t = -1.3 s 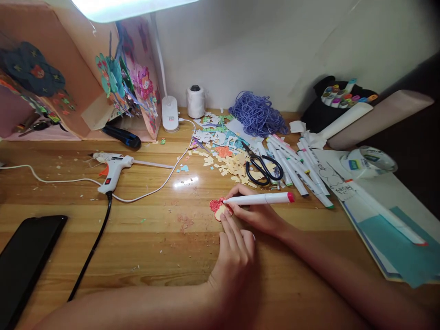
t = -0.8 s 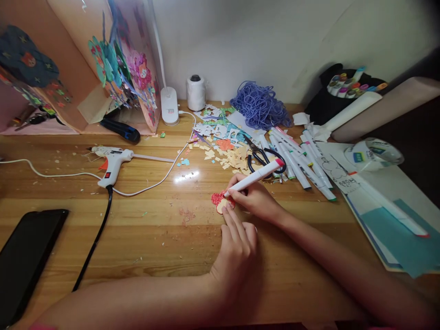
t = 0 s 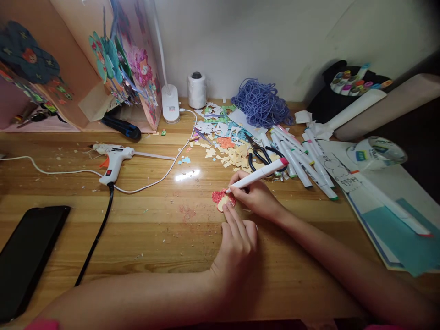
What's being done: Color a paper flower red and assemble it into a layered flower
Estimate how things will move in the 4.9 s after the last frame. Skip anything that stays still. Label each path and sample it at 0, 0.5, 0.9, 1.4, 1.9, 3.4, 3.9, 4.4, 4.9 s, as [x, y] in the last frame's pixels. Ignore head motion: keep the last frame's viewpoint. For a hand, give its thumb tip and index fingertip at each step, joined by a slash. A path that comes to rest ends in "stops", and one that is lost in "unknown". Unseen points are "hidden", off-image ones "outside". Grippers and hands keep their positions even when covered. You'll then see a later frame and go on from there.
white marker with red end: [257, 175] [261, 189] [259, 182] [273, 183] [267, 197] [267, 197] [266, 200] [268, 204] [269, 203]
left hand: [247, 226]/[239, 224] [245, 226]/[239, 225] [244, 227]/[239, 224] [244, 228]/[239, 225] [241, 233]/[240, 218] [241, 231]/[238, 218] [244, 228]/[239, 219] stops
right hand: [230, 190]/[232, 191] [230, 197]/[230, 195] [230, 190]/[231, 191] [238, 192]/[239, 190] [236, 196]/[235, 196] [233, 198]/[232, 197] [233, 200]/[232, 199] [234, 201]/[233, 201] [235, 200]/[236, 201]

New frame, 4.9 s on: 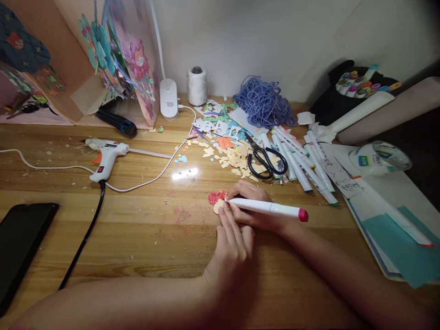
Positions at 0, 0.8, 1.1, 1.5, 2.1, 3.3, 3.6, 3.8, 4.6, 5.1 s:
white marker with red end: [267, 207] [264, 193] [263, 193] [264, 193] [267, 195] [261, 195] [255, 186] [254, 185] [265, 190] [261, 201]
right hand: [232, 202]/[232, 204] [231, 202]/[230, 202] [230, 203]/[229, 202] [230, 203]/[229, 201] [233, 203]/[232, 203] [228, 202]/[225, 200] [224, 197]/[225, 196] [223, 196]/[226, 198] [229, 196]/[229, 192] [228, 206]/[228, 204]

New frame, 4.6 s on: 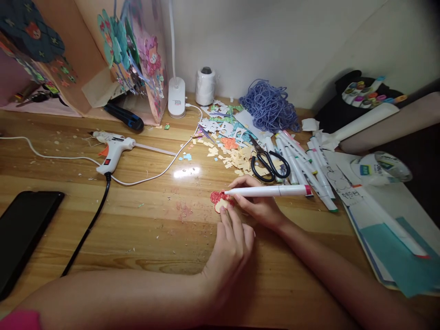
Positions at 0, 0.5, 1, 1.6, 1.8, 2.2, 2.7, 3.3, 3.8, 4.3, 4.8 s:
white marker with red end: [268, 192] [263, 202] [263, 199] [263, 199] [264, 198] [265, 202] [268, 198] [268, 196] [267, 196] [264, 190] [264, 191]
right hand: [232, 196]/[232, 191] [230, 205]/[231, 204] [229, 205]/[229, 201] [229, 204]/[229, 201] [231, 203]/[230, 202] stops

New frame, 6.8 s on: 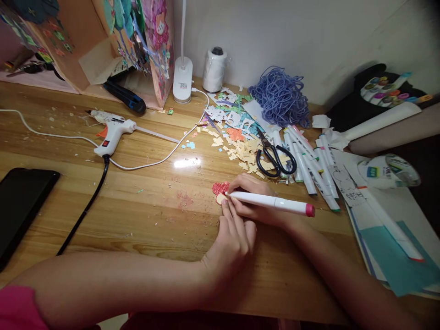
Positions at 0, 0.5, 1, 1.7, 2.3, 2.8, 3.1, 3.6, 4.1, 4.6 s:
right hand: [235, 198]/[232, 197] [234, 198]/[231, 197] [234, 197]/[232, 197] [235, 195]/[234, 195] [239, 194]/[240, 196] stops

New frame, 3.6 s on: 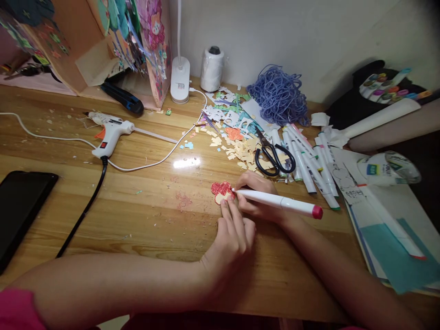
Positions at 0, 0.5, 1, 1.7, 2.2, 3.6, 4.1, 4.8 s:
white marker with red end: [278, 202] [276, 203] [273, 197] [271, 194] [274, 190] [277, 197] [277, 196] [276, 202]
left hand: [244, 225]/[238, 215] [246, 224]/[239, 213] [243, 224]/[236, 217] [237, 225]/[235, 216] [236, 231]/[238, 212] [240, 227]/[240, 209] stops
right hand: [239, 195]/[239, 196] [238, 197]/[238, 198] [238, 196]/[237, 197] [239, 189]/[240, 192] [242, 195]/[239, 195] [244, 202]/[241, 202] [242, 202]/[241, 202] [241, 199]/[239, 202]

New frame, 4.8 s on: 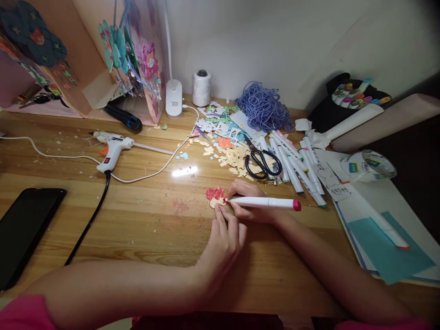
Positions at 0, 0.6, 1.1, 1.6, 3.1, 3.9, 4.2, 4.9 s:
white marker with red end: [263, 203] [261, 202] [264, 197] [263, 193] [265, 195] [263, 192] [264, 192] [259, 206]
left hand: [233, 230]/[232, 218] [234, 229]/[233, 218] [232, 228]/[232, 217] [231, 228]/[233, 217] [234, 228]/[233, 218] [234, 227]/[233, 217] [232, 229]/[233, 219] [210, 183]/[207, 197]
right hand: [233, 203]/[231, 205] [232, 203]/[231, 205] [235, 203]/[233, 205] [236, 204]/[234, 205] [236, 203]/[236, 204] [235, 204]/[234, 206] [234, 202]/[233, 202] [232, 190]/[225, 187]

